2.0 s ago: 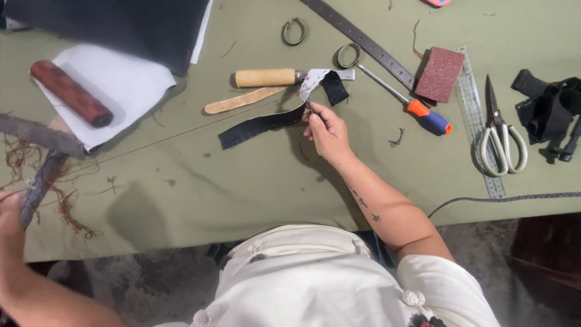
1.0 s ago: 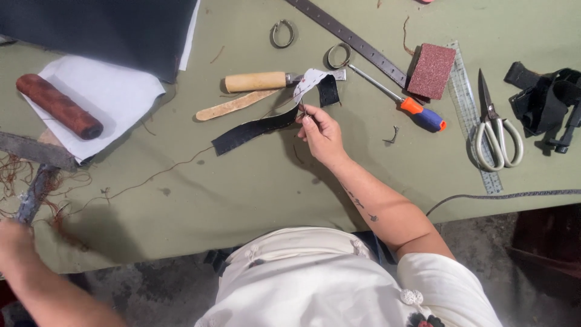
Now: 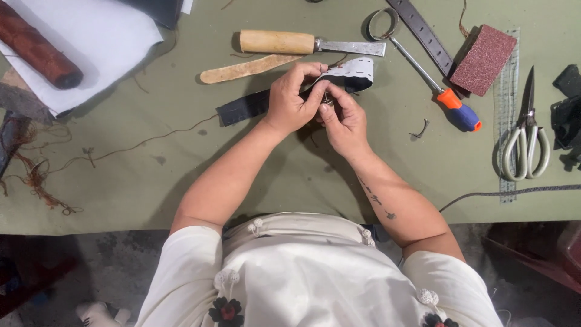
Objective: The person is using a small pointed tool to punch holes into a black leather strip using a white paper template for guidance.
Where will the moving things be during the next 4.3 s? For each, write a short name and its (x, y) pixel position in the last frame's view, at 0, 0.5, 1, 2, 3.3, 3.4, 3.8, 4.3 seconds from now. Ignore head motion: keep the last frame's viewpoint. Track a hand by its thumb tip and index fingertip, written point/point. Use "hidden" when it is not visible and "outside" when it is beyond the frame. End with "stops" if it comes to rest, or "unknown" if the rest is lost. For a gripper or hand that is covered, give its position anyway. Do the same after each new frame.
black leather strip with white backing: (310, 85) (325, 77) (312, 79) (307, 84) (315, 83) (316, 83) (307, 68) (241, 43)
wooden-handled stitching awl: (327, 101) (328, 101) (329, 105) (330, 110) (330, 103) (333, 101) (388, 92) (454, 68)
long brown thread: (154, 139) (154, 139) (154, 139) (154, 139) (154, 139) (153, 136) (165, 128) (342, 47)
left hand: (324, 82)/(316, 75) (315, 74)/(314, 76) (312, 71)/(309, 78) (310, 73)/(303, 79) (315, 75)/(316, 84) (314, 74)/(313, 83) (300, 64)/(302, 72) (235, 33)/(238, 35)
right hand: (323, 105)/(326, 83) (321, 106)/(324, 79) (325, 112)/(321, 78) (326, 117)/(319, 83) (325, 105)/(324, 99) (331, 101)/(329, 93) (398, 74)/(393, 68) (472, 54)/(467, 48)

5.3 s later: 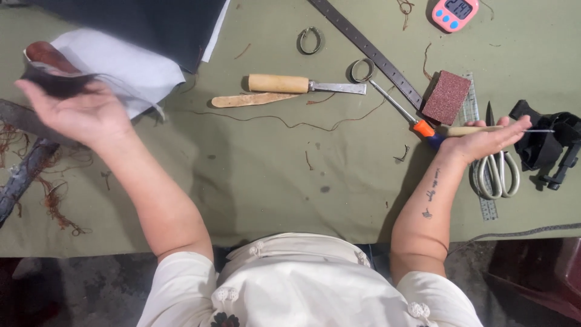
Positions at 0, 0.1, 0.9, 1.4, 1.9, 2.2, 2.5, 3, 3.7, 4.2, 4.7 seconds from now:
black leather strip with white backing: (68, 83) (90, 80) (311, 104) (278, 97) (316, 94) (295, 98) (300, 95) stops
wooden-handled stitching awl: (490, 131) (486, 128) (328, 130) (345, 136) (407, 114) (402, 114) (365, 113) (309, 134) stops
long brown thread: (295, 124) (295, 125) (365, 122) stops
left hand: (21, 80)/(34, 59) (63, 68)/(41, 55) (316, 107)/(315, 110) (250, 79)/(233, 66) (281, 99)/(291, 89) (280, 89)/(281, 94) (288, 102)/(289, 106) (280, 110)/(294, 112) (280, 112)/(292, 113) (280, 110)/(293, 109) (286, 111)/(295, 111)
right hand: (527, 124)/(526, 115) (516, 119)/(520, 110) (306, 131)/(314, 113) (333, 131)/(329, 95) (415, 91)/(420, 86) (418, 91)/(422, 83) (361, 113)/(364, 91) (304, 136)/(299, 119) stops

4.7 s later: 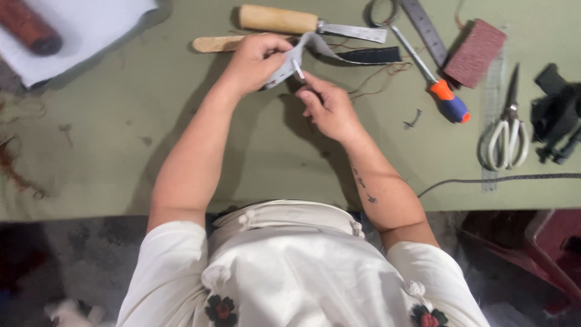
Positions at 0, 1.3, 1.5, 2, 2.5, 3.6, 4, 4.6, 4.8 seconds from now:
wooden-handled stitching awl: (306, 85) (294, 73) (294, 76) stops
left hand: (284, 57)/(295, 57) (281, 45)/(280, 46) (282, 47)/(282, 48) (275, 46)/(283, 51) (272, 46)/(286, 50) (281, 45)/(286, 49) (280, 48)/(285, 51) (286, 54)/(285, 54) (286, 55)/(285, 55)
right hand: (304, 93)/(297, 73) (291, 84)/(291, 64) (290, 86)/(290, 65) (295, 84)/(288, 60) (297, 84)/(291, 62) (299, 84)/(292, 57) (297, 86)/(292, 58) (296, 91)/(289, 63) (297, 91)/(290, 66)

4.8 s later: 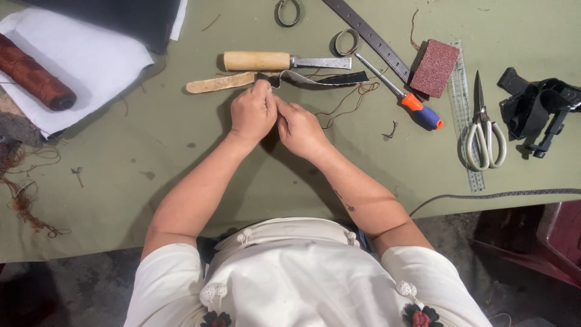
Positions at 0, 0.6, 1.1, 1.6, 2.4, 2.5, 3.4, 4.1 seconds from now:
black leather strip with white backing: (288, 74) (286, 75) (288, 74) (297, 72) (290, 79) (291, 79) (285, 85) (278, 92)
wooden-handled stitching awl: (279, 111) hidden hidden (293, 101) (293, 109) (294, 107) (285, 109) (284, 109)
left hand: (269, 92)/(268, 92) (274, 97)/(272, 98) (275, 97)/(274, 95) (261, 86)/(263, 90) (256, 99)/(268, 97) (264, 104)/(269, 94) (270, 88)/(272, 71) (270, 91)/(272, 86)
right hand: (280, 121)/(272, 100) (283, 118)/(274, 98) (280, 119)/(274, 100) (286, 104)/(283, 87) (281, 108)/(282, 92) (281, 108)/(284, 92) (277, 114)/(273, 97) (282, 111)/(272, 102)

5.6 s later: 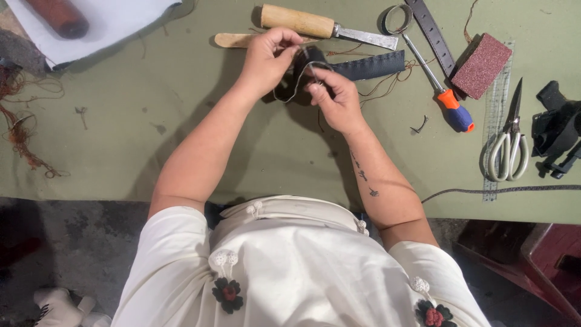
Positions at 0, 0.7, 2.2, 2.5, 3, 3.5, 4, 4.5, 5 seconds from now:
black leather strip with white backing: (313, 58) (326, 52) (328, 54) (328, 53) (326, 51) (324, 51) (323, 46) (317, 42) (302, 24)
wooden-handled stitching awl: (320, 84) (325, 80) (321, 79) (318, 80) (316, 81) (319, 84) (316, 81) (314, 82) (308, 89)
left hand: (296, 48)/(301, 44) (309, 66)/(319, 34) (310, 54)/(309, 57) (308, 54)/(305, 60) (304, 54)/(304, 60) (309, 54)/(309, 52) (304, 50)/(305, 53) (302, 47)/(300, 57) (285, 31)/(286, 40)
right hand: (312, 86)/(307, 72) (315, 81)/(315, 64) (317, 80)/(311, 70) (317, 83)/(308, 61) (318, 88)/(308, 58) (317, 87)/(313, 59) (317, 86)/(309, 56) (314, 87)/(307, 61) (309, 98)/(299, 72)

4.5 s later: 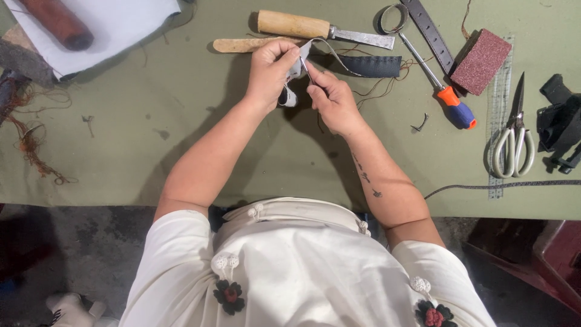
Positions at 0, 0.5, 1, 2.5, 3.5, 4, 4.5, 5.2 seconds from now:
black leather strip with white backing: (313, 44) (298, 27) (300, 36) (296, 44) hidden hidden outside (319, 94)
wooden-handled stitching awl: (312, 83) (306, 90) (320, 89) (356, 84) (449, 76) (465, 75) (439, 75) (438, 71)
long brown thread: (381, 87) (381, 87) (381, 87) (340, 55) (277, 58) (269, 89) (274, 91) (228, 86)
left hand: (299, 49)/(297, 59) (281, 34)/(283, 43) (290, 40)/(289, 46) (291, 68)/(293, 67) unknown
right hand: (312, 88)/(305, 63) (307, 99)/(296, 74) (314, 86)/(309, 69) (357, 62)/(360, 38) (477, 52)/(487, 38) (507, 54)/(502, 38) (471, 45)/(471, 33) (458, 43)/(458, 34)

